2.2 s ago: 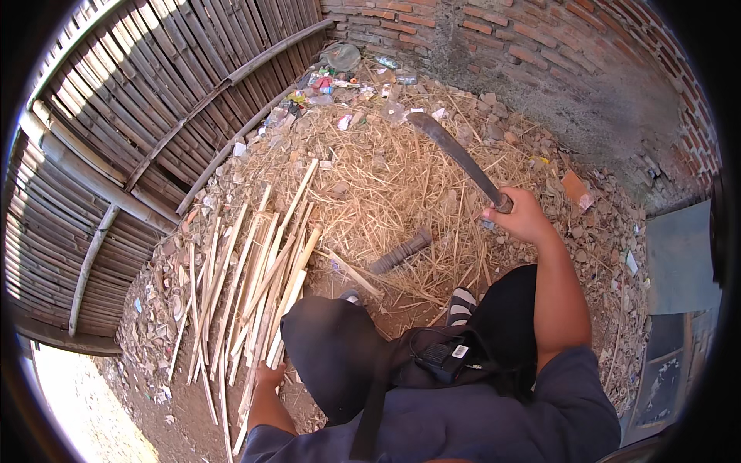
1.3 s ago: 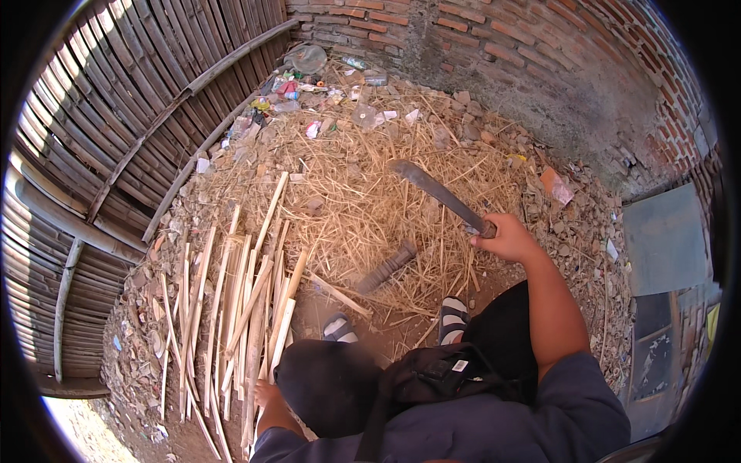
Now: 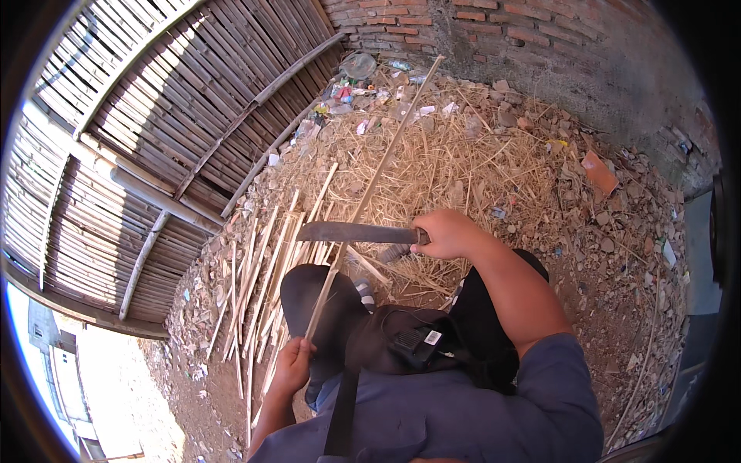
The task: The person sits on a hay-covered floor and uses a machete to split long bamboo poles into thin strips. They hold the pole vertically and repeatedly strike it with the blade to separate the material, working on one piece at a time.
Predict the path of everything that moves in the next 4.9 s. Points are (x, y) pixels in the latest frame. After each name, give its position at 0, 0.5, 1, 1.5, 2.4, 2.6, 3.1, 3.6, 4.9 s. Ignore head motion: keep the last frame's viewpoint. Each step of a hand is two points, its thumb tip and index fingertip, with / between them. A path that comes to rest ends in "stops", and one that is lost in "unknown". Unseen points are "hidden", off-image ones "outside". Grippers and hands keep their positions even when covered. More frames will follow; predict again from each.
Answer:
machete with dark curved blade: (365, 234) (368, 248) (357, 260) (364, 258) (383, 203) (360, 252) (368, 236) (377, 207) (367, 237)
long thin bamboo strip: (357, 218) (373, 214) (368, 217) (380, 221) (380, 212) (380, 211) (378, 209) (374, 207) (370, 203)
right hand: (417, 250)/(423, 238) (418, 258)/(420, 244) (408, 259)/(412, 246) (416, 263)/(420, 249) (425, 236)/(431, 226) (414, 258)/(417, 242) (418, 254)/(422, 239) (421, 239)/(426, 227) (417, 253)/(418, 241)

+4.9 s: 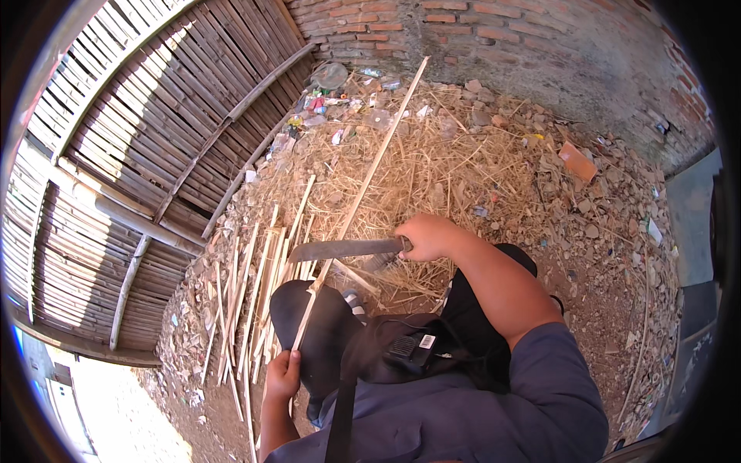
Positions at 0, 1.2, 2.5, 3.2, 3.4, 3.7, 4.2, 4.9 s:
machete with dark curved blade: (352, 248) (373, 198) (365, 206) (359, 220) stops
right hand: (404, 259)/(404, 247) (412, 232)/(415, 218) (410, 237)/(414, 221) (408, 245)/(411, 231) stops

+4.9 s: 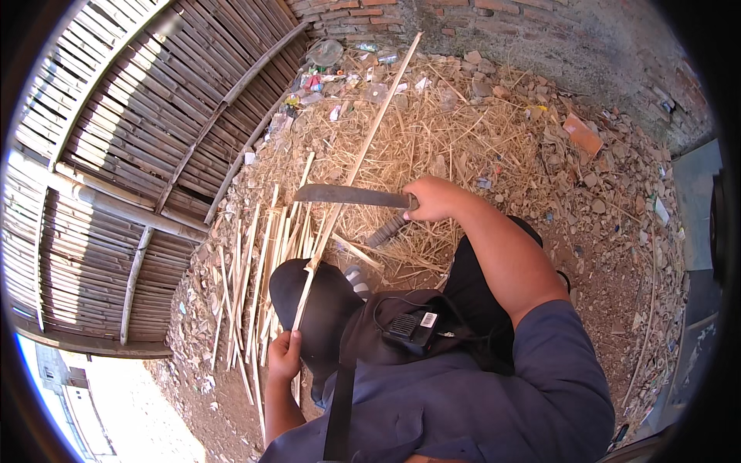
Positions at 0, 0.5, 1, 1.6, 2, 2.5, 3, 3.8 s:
machete with dark curved blade: (358, 196) (358, 204) (352, 219) (359, 192) (356, 210) (373, 163) (377, 158) (371, 176)
right hand: (408, 218)/(413, 207) (413, 215)/(414, 203) (409, 223)/(410, 210) (415, 209)/(418, 198) (413, 219)/(413, 206) (416, 199)/(421, 187) (419, 193)/(423, 180) (418, 204)/(419, 188)

